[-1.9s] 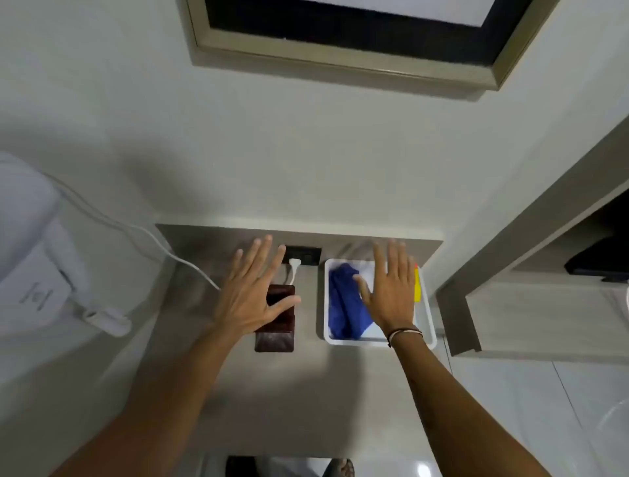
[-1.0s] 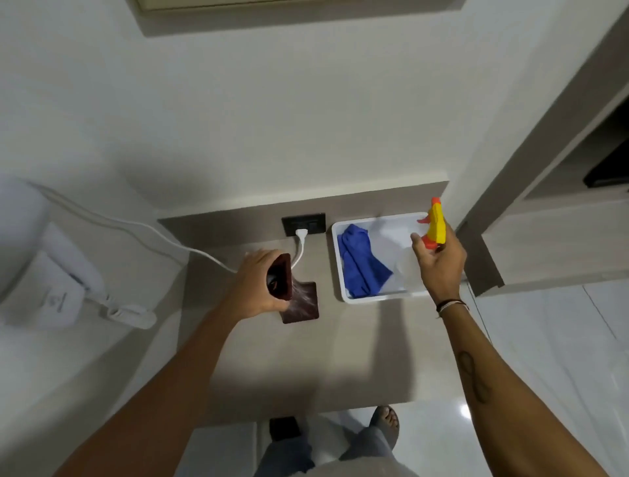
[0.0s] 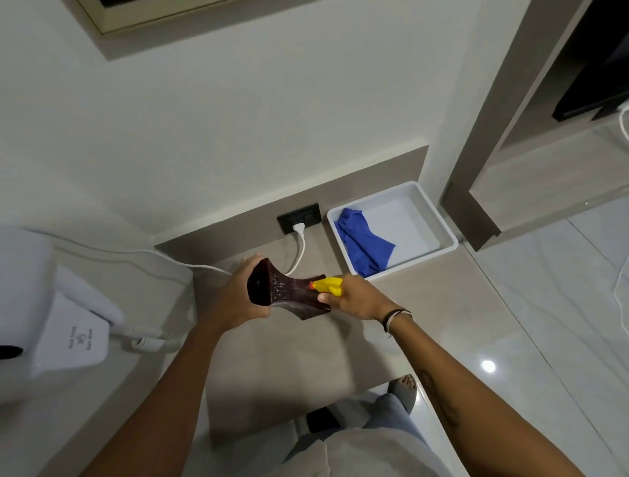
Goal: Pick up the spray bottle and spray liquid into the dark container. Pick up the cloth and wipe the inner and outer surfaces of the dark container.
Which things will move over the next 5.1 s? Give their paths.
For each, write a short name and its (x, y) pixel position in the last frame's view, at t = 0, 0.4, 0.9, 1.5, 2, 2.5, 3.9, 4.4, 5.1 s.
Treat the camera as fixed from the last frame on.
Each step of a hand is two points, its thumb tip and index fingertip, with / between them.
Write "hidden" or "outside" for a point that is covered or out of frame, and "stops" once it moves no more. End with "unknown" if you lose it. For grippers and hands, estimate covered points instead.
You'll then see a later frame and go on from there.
dark red vase-shaped container: (287, 290) (287, 288) (278, 297) (286, 300) (287, 290) (286, 293) (300, 300) (308, 294) (303, 286)
spray bottle with yellow trigger head: (332, 287) (345, 286) (310, 295) (333, 295) (326, 300) (332, 303) (415, 214) stops
left hand: (270, 315)/(262, 258) (271, 311)/(260, 264) (270, 288)/(257, 265) (271, 302)/(260, 288) (270, 286)/(251, 257) (268, 315)/(260, 284) (311, 278)/(252, 282) (318, 268)/(260, 286) (318, 280)/(277, 257)
right hand: (318, 295)/(316, 286) (330, 291)/(335, 285) (295, 303)/(308, 303) (317, 302)/(319, 293) (314, 305)/(326, 298) (316, 307)/(326, 303) (405, 204)/(409, 193) (410, 202)/(410, 186) (351, 253)/(350, 221)

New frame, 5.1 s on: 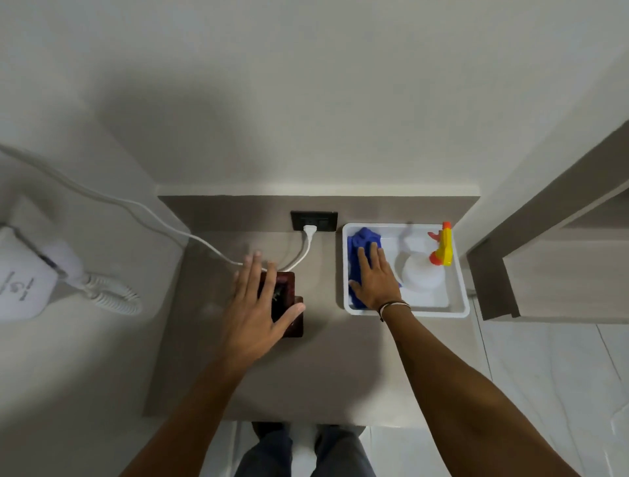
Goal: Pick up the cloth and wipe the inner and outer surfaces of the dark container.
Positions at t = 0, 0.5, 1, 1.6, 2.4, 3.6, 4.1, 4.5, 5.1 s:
dark red vase-shaped container: (284, 301) (282, 302) (278, 317) (282, 321) (281, 321) (249, 307) (263, 308) (259, 306) (259, 316)
blue cloth: (360, 258) (362, 252) (321, 314) (257, 293) (245, 288) (267, 292) (306, 292) (282, 293) (310, 330)
left hand: (302, 303)/(271, 259) (292, 322)/(275, 266) (258, 335)/(260, 277) (250, 335)/(251, 285) (244, 337)/(247, 286) (243, 340)/(239, 292) (247, 337)/(244, 281) (249, 336)/(245, 283) (242, 311)/(223, 266)
right hand: (351, 279)/(364, 245) (363, 268)/(364, 240) (326, 343)/(335, 305) (250, 336)/(260, 296) (246, 340)/(249, 293) (278, 343)/(274, 298) (297, 330)/(305, 292) (278, 340)/(286, 294) (323, 330)/(318, 302)

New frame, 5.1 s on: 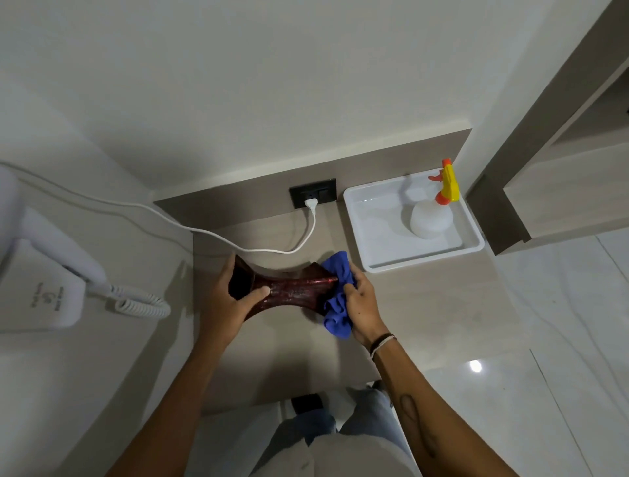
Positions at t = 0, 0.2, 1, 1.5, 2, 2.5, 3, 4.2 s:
dark red vase-shaped container: (286, 291) (287, 285) (287, 290) (321, 282) (294, 284) (294, 288) (277, 290) (288, 285)
blue cloth: (337, 295) (336, 286) (325, 262) (290, 259) (343, 279) (340, 300) (284, 260) (321, 256)
left hand: (268, 289)/(239, 250) (283, 305)/(248, 251) (279, 321)/(259, 272) (284, 310)/(265, 264) (279, 305)/(254, 257) (285, 333)/(247, 259) (274, 318)/(254, 276) (277, 306)/(255, 272)
right hand: (349, 292)/(338, 267) (345, 279)/(337, 258) (338, 304)/(325, 263) (299, 315)/(293, 267) (353, 295)/(354, 260) (348, 292)/(334, 274) (298, 311)/(294, 264) (337, 301)/(336, 261)

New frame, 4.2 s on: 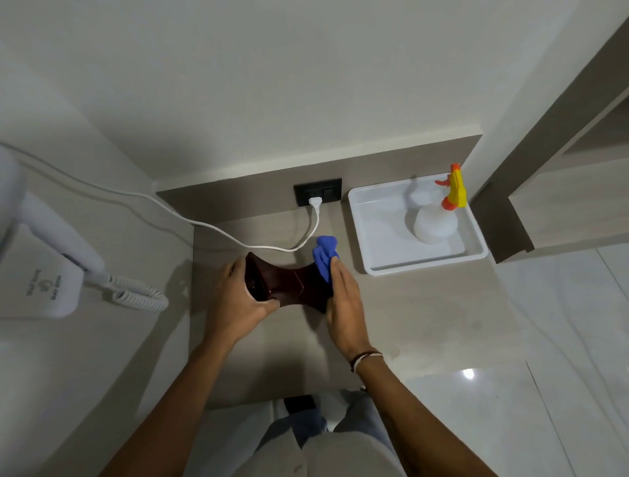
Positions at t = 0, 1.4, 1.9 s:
dark red vase-shaped container: (290, 283) (298, 272) (303, 270)
blue cloth: (324, 256) (405, 245) (377, 214)
left hand: (277, 304)/(257, 268) (292, 292)/(276, 237) (319, 303)/(287, 238)
right hand: (338, 301)/(339, 261) (421, 244)/(409, 222) (369, 246)/(371, 220)

